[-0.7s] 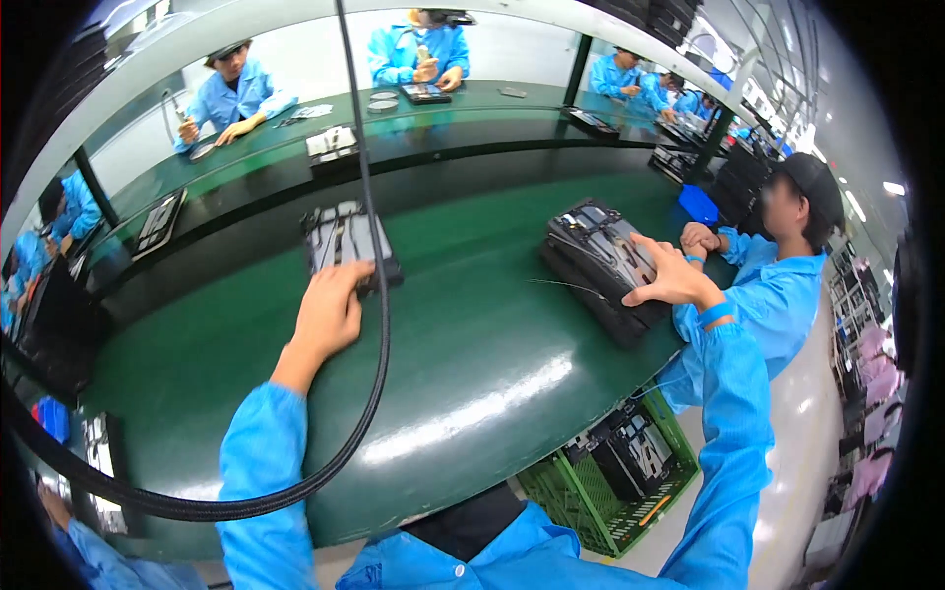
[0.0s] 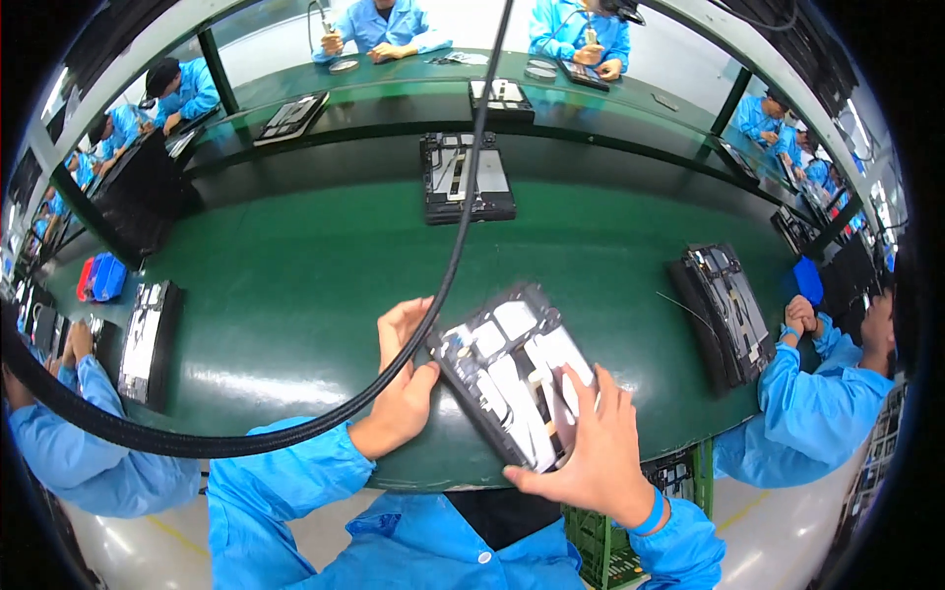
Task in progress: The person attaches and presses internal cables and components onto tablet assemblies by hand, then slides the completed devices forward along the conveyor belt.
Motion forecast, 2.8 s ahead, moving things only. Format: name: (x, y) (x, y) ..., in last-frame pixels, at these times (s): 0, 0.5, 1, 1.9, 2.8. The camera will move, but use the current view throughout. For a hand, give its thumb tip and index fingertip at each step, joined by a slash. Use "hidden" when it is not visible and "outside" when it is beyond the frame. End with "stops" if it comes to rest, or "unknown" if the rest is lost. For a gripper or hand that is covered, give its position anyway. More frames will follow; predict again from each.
open tablet assembly in black tray: (517, 381) (490, 449) (502, 450) (505, 444) (503, 441)
left hand: (438, 366)/(428, 304) (431, 404)/(457, 333) (442, 439)/(481, 350) (443, 440)/(490, 347) (431, 443)/(467, 388)
right hand: (515, 475)/(570, 373) (487, 391)/(480, 349) (484, 396)/(492, 379) (509, 389)/(520, 383) (529, 422)/(535, 415)

